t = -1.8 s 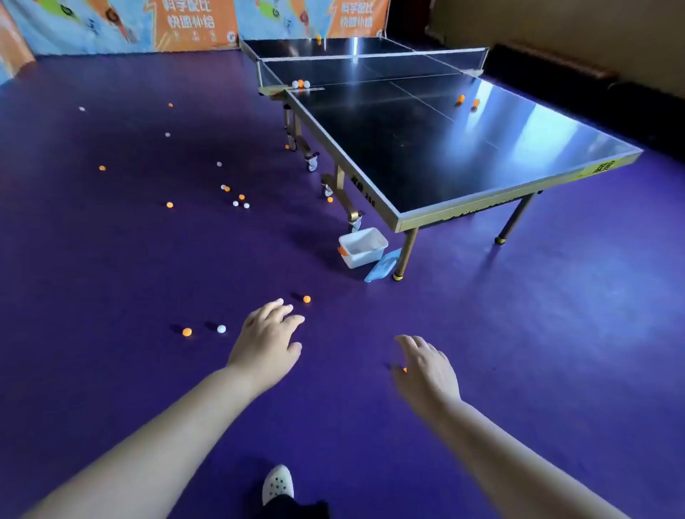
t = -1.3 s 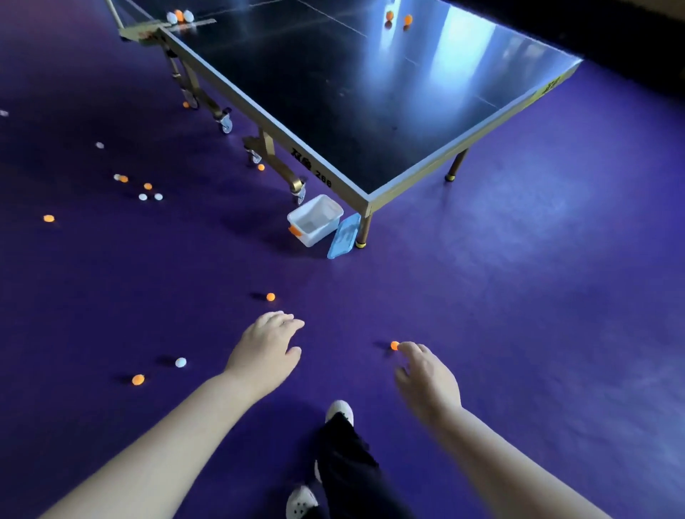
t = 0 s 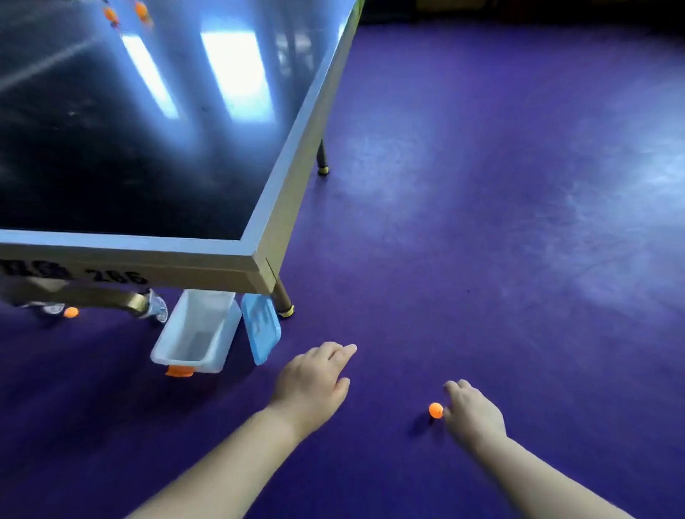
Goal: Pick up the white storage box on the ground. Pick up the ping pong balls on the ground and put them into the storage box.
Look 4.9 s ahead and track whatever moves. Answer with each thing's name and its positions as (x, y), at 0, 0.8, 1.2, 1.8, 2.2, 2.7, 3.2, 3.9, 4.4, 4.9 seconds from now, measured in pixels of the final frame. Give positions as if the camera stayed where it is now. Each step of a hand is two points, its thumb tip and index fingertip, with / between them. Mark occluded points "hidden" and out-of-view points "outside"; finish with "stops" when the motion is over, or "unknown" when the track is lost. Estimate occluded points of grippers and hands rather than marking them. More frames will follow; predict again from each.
white storage box with orange latches: (197, 333) (197, 333) (197, 333) (197, 333) (197, 333) (192, 332) (168, 400) outside outside outside
orange ping pong ball: (436, 410) (430, 413) (336, 408) hidden hidden hidden hidden hidden hidden hidden
orange ping pong ball: (208, 508) (208, 508) (208, 508) (208, 508) (183, 475) (176, 361) (145, 413) hidden hidden hidden
left hand: (344, 386)/(351, 352) (326, 420)/(324, 390) (214, 458)/(214, 424) outside outside (96, 507)/(91, 488) (139, 518)/(135, 499) outside outside outside
right hand: (453, 400)/(449, 392) (430, 431)/(424, 418) (336, 417)/(332, 411) (194, 518)/(194, 507) (169, 495)/(168, 476) (171, 371)/(177, 356) (186, 442)/(181, 442) outside outside outside

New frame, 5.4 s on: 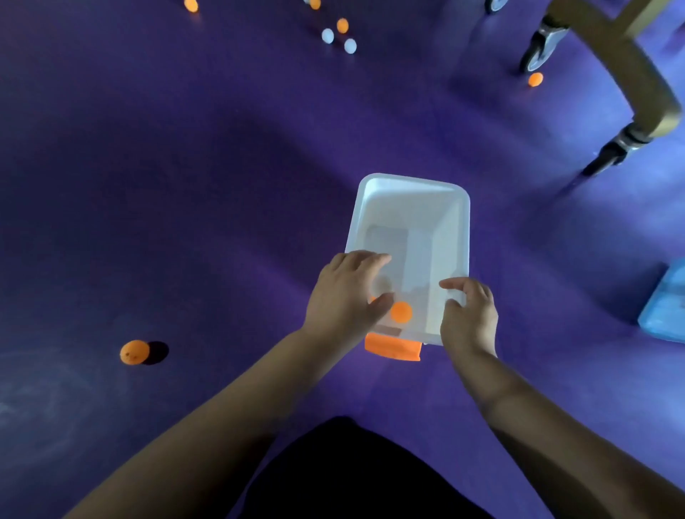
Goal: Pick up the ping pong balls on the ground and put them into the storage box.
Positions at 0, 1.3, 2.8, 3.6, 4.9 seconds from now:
white storage box with orange latches: (409, 260) (235, 190) (447, 51) (481, 45) (389, 39)
white ping pong ball: hidden hidden (460, 47) (486, 24) (408, 24)
left hand: (387, 288)/(384, 254) (220, 194)/(168, 154) (419, 58)/(418, 60) (455, 48)/(455, 50) (360, 41)/(357, 49)
right hand: (462, 307)/(443, 284) (290, 173)/(265, 142) (498, 65)/(490, 67) (530, 85)/(527, 71) outside

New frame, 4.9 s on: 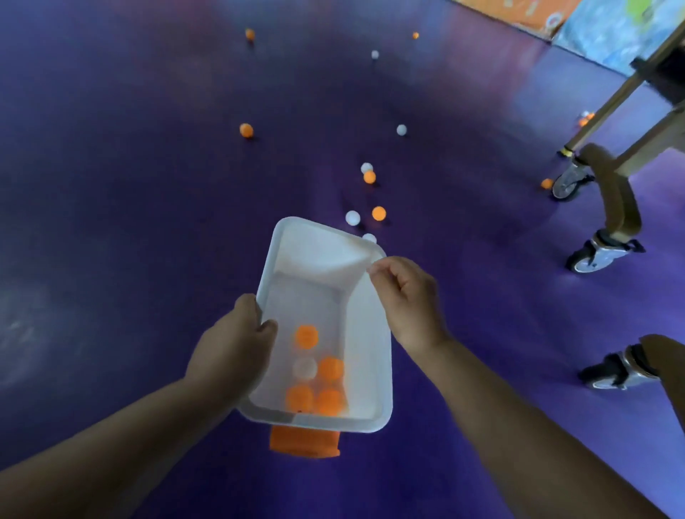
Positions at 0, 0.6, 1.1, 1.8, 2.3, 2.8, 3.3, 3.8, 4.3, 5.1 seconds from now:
white storage box with orange latches: (319, 327) (148, 237) (214, 75) (291, 136) (296, 142) stops
white ping pong ball: (305, 368) (110, 293) (225, 198) (278, 153) (288, 152) (277, 149) (278, 156) (278, 156) (279, 156) (268, 154)
white ping pong ball: (369, 239) (369, 239) (369, 239) (369, 239) (350, 213) (285, 155) (292, 141) (285, 147) (306, 152) (298, 150)
white ping pong ball: (352, 218) (352, 218) (352, 218) (352, 218) (352, 218) (351, 203) (349, 187) (310, 144) stops
left hand: (268, 313)/(259, 320) (50, 190)/(22, 194) (146, 3)/(126, 9) (265, 122)/(262, 124) (266, 132)/(263, 134) stops
right hand: (371, 271)/(371, 283) (263, 189)/(271, 209) (301, 88)/(307, 114) (366, 204)/(363, 206) (340, 197)/(346, 193) (347, 165)/(351, 164) (340, 172)/(350, 168) (353, 174)/(356, 172) (363, 194)/(368, 187) (358, 164)/(366, 165)

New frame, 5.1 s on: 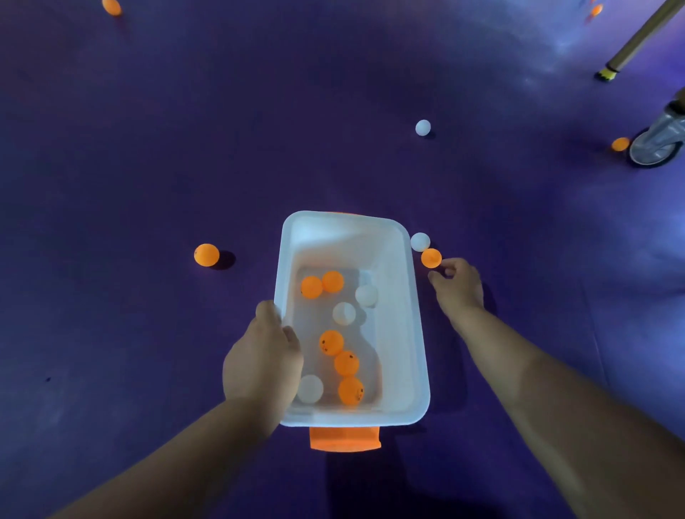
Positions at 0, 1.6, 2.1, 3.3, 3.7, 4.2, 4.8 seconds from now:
white storage box with orange latches: (350, 321) (348, 321) (350, 322) (349, 322) (352, 321) (525, 400) hidden
white ping pong ball: (309, 388) (325, 346) (326, 356) (325, 360) (350, 396) (496, 492) hidden
white ping pong ball: (420, 242) (419, 247) (348, 265) hidden hidden hidden hidden
orange ping pong ball: (207, 255) (207, 255) (207, 255) (297, 267) hidden hidden hidden
left hand: (271, 324)/(276, 332) (273, 321)/(279, 331) (270, 326)/(274, 334) (309, 277)/(301, 231) (277, 344)/(268, 325) (415, 455)/(409, 480) unknown
right hand: (434, 271)/(441, 261) (416, 254)/(404, 244) (380, 261)/(389, 219) (400, 301)/(392, 277) (415, 302)/(405, 269) (636, 471)/(594, 418) unknown

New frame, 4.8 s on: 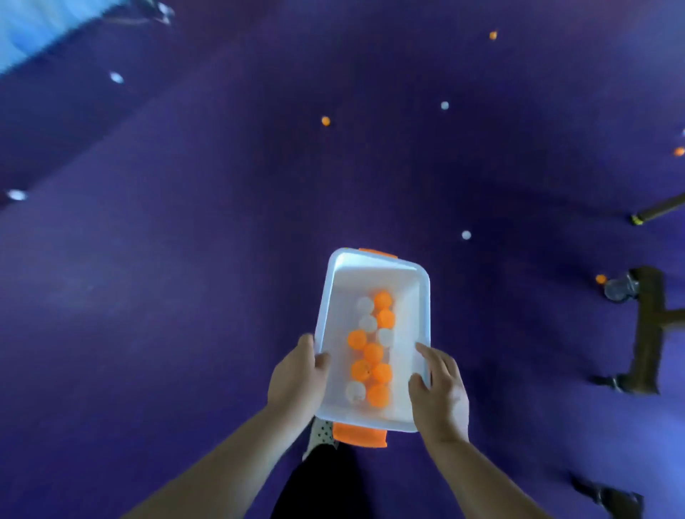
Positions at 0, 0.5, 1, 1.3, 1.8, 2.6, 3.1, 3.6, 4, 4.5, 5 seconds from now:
white storage box with orange latches: (374, 341) (208, 226) (31, 85) outside outside outside outside outside outside outside (2, 82)
white ping pong ball: (355, 392) (197, 289) (67, 149) outside outside outside outside outside outside hidden hidden
white ping pong ball: (17, 195) (17, 195) (17, 195) (17, 195) (17, 195) (17, 195) (17, 195) (17, 195) outside outside hidden
left hand: (321, 349)/(313, 358) (146, 262)/(137, 279) outside outside outside outside outside outside outside outside outside
right hand: (421, 378)/(415, 344) (287, 237)/(279, 193) (111, 71)/(107, 31) outside outside outside outside outside outside outside (22, 68)/(33, 77)

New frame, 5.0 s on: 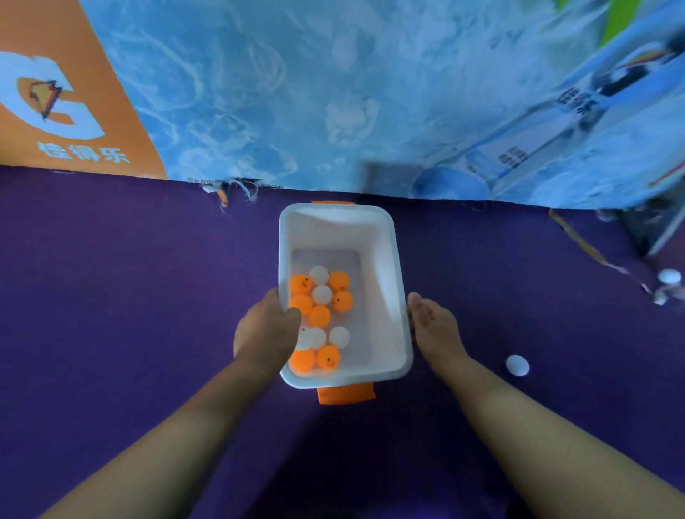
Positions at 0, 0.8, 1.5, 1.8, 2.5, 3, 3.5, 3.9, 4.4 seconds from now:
white storage box with orange latches: (342, 296) (462, 305) outside outside outside outside outside hidden hidden
white ping pong ball: (517, 365) (542, 316) hidden hidden hidden hidden hidden hidden hidden
white ping pong ball: (669, 276) (669, 276) hidden hidden (667, 284) outside hidden hidden hidden
left hand: (288, 308)/(288, 304) (428, 291)/(422, 288) outside outside outside outside outside unknown
right hand: (408, 295)/(406, 322) (549, 312)/(548, 312) outside outside outside outside unknown

